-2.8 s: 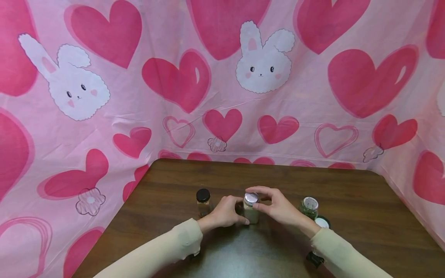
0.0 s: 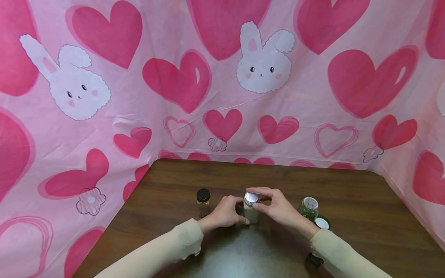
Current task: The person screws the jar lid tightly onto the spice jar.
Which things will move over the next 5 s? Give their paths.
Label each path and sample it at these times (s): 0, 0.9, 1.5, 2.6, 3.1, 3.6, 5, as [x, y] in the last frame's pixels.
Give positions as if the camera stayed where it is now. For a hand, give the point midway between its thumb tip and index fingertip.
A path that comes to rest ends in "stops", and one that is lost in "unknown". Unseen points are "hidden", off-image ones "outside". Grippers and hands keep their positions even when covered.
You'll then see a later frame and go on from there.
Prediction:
left hand: [250, 217] [250, 218] [250, 217] [250, 215] [245, 203] [246, 214] [281, 220]
right hand: [249, 200] [249, 200] [249, 200] [258, 196] [270, 197] [275, 204] [306, 210]

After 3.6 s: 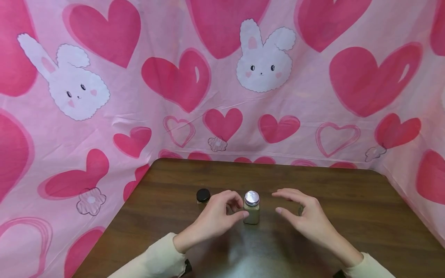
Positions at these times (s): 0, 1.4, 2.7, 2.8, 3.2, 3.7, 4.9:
left hand: [246, 214] [281, 221] [298, 224] [298, 223] [299, 222] [303, 220] [305, 219]
right hand: [275, 205] [306, 211] [330, 206] [330, 207] [330, 211] [329, 215] [323, 221]

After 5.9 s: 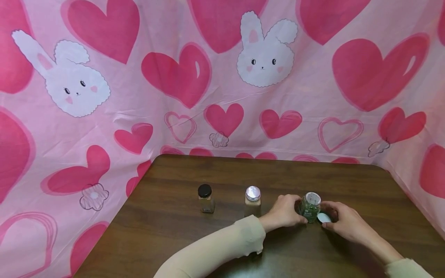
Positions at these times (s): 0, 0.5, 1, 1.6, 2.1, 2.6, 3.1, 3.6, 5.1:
dark jar lid with white liner: [324, 218] [324, 218] [324, 218] [326, 216] [327, 213] [328, 210] [329, 208] stops
right hand: [323, 218] [323, 218] [324, 219] [324, 216] [327, 214] [327, 213] [327, 209] [327, 207] [327, 205]

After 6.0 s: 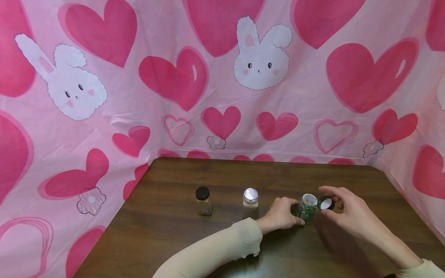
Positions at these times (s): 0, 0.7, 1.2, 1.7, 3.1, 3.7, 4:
dark jar lid with white liner: [326, 203] [325, 202] [324, 200] [322, 198] [314, 197] stops
right hand: [322, 203] [322, 203] [320, 201] [317, 199] [310, 197] stops

